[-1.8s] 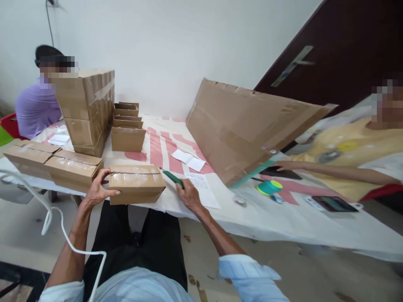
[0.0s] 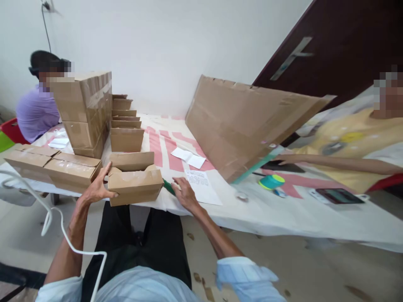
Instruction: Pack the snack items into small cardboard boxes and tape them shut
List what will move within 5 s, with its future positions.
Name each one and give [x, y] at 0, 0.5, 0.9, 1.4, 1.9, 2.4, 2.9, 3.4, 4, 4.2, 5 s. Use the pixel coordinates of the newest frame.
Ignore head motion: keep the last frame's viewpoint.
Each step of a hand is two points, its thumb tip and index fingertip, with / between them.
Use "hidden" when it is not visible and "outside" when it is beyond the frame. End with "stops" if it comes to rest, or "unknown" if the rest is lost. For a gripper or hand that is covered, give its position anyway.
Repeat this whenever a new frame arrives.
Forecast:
small cardboard box: [134, 182] [134, 180] [133, 182] [137, 183] [136, 182] [136, 182] [136, 182] [136, 182] [136, 182] [136, 182] [125, 150]
green utility knife: [169, 187] [177, 187] stops
blue snack packet: hidden [136, 183] [136, 183] [133, 188] [145, 147] [132, 134] [131, 141] [135, 111] [147, 106] [146, 131] hidden
left hand: [118, 195]/[111, 161] [118, 193]/[110, 161] [120, 196]/[112, 162] [120, 199]/[114, 166] [112, 181]/[107, 151] [114, 135]/[111, 135] [120, 138]/[114, 142] [115, 114]/[111, 117] [121, 107]/[117, 103] [125, 147]/[122, 138] [114, 154]/[118, 150]
right hand: [171, 182]/[169, 180] [154, 197]/[152, 198] [143, 184]/[140, 187] [143, 187]/[143, 187] [155, 152]/[155, 153] [150, 136]/[144, 135] [141, 140]/[143, 143] [156, 114]/[151, 115] [158, 116]/[157, 112] [154, 135]/[158, 133] [141, 141]/[141, 140]

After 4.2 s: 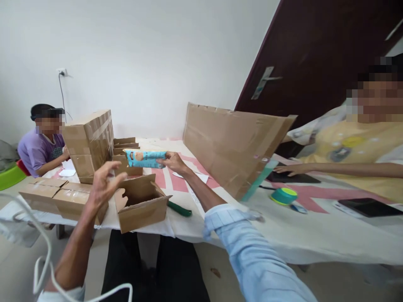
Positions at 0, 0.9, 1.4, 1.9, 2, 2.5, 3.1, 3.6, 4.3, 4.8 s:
small cardboard box: [142, 206] [130, 174] [128, 175] [128, 160] [131, 164] stops
small cardboard box: [78, 200] [78, 200] [78, 200] [78, 200] [78, 200] [88, 202] [131, 208] [141, 207] [142, 206] [140, 209]
green utility knife: [179, 209] [179, 209] [179, 209] [172, 197] [174, 201] [174, 207] [173, 207] [178, 212] [179, 216] [176, 211]
left hand: [126, 174]/[124, 166] [119, 180]/[123, 175] [137, 188]/[135, 192] [144, 178]/[141, 172] [147, 184]/[144, 174] [97, 214]/[108, 185] [122, 209]/[116, 175] [123, 228]/[116, 194] [129, 228]/[118, 198] [123, 225]/[115, 203]
right hand: [153, 161]/[158, 158] [144, 165]/[143, 164] [164, 191]/[163, 187] [177, 210]/[176, 207] [178, 212]/[177, 209] [177, 213]/[177, 210] [178, 212]/[177, 210] [178, 213]/[179, 210] [167, 194]/[166, 189] [175, 212]/[177, 209]

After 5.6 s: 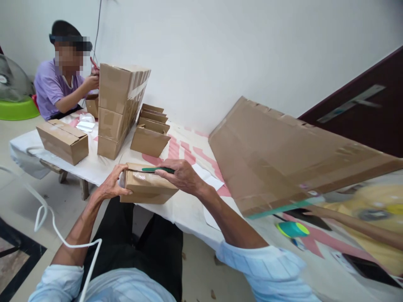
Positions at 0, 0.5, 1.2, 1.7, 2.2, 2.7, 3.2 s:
small cardboard box: [148, 185] [148, 184] [148, 180] [148, 179] [149, 180] [146, 179] [151, 170]
green utility knife: [156, 170] [147, 168] [184, 188] [183, 191] [183, 194] stops
yellow snack carton: hidden hidden hidden hidden [148, 174] [144, 171] [175, 147]
left hand: [130, 192]/[131, 168] [130, 191]/[130, 168] [125, 189]/[129, 158] [125, 187]/[126, 155] [126, 188]/[128, 157] [126, 187]/[125, 155] [130, 171]/[132, 146]
right hand: [156, 170]/[153, 172] [149, 169]/[153, 169] [183, 187]/[182, 187] [160, 178]/[158, 175] [159, 189]/[153, 191] [152, 176]/[148, 169] [198, 151]/[191, 143]

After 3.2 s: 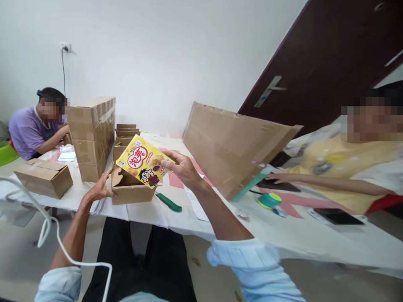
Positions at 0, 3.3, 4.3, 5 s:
small cardboard box: [133, 186] [138, 173] [129, 161] [129, 160]
yellow snack carton: [145, 162] [132, 154] hidden hidden
left hand: [116, 193]/[113, 168] [113, 161]/[113, 163] [134, 175]/[132, 174] [118, 180]/[118, 174]
right hand: [160, 162]/[156, 155] [157, 177]/[159, 182] [166, 203]/[166, 200] [169, 208]/[169, 207]

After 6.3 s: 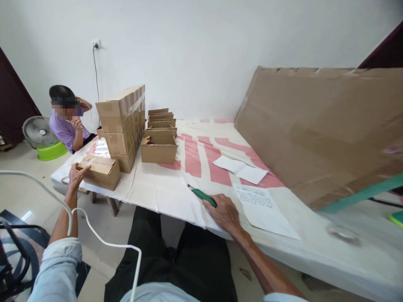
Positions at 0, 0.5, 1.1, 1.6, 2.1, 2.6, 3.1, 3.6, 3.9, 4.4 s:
small cardboard box: [100, 172] [150, 184] [166, 189] [177, 190] [172, 191] [176, 192] [178, 192] [167, 185] [155, 183] [152, 181]
green utility knife: [203, 195] [203, 196] [207, 197] [216, 200] [214, 198] [210, 196] stops
left hand: [90, 166]/[79, 164] [132, 187]/[125, 175] [146, 202]/[141, 174] [158, 207]/[147, 176] [171, 206]/[157, 175] [174, 206]/[161, 175] [176, 206]/[163, 176] [150, 194]/[142, 170] [145, 194]/[137, 171] [144, 191]/[138, 175]
right hand: [205, 201]/[207, 201] [206, 200]/[207, 200] [205, 200]/[206, 200] [211, 196]/[210, 196] [159, 188]/[158, 190] [164, 188]/[166, 191] [162, 186]/[163, 191] [216, 140]/[217, 145] [256, 173]/[258, 179] [273, 196]/[271, 199]

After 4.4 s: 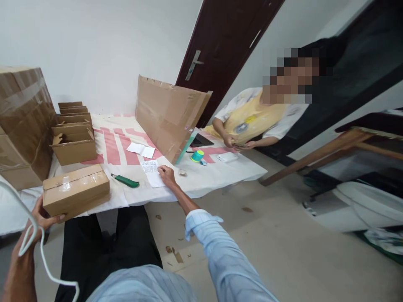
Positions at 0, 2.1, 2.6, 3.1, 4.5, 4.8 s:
small cardboard box: [77, 192] hidden [76, 192] [78, 193] [83, 197] [83, 198]
green utility knife: [126, 180] [126, 180] [126, 180] [126, 180] [119, 172] [99, 173]

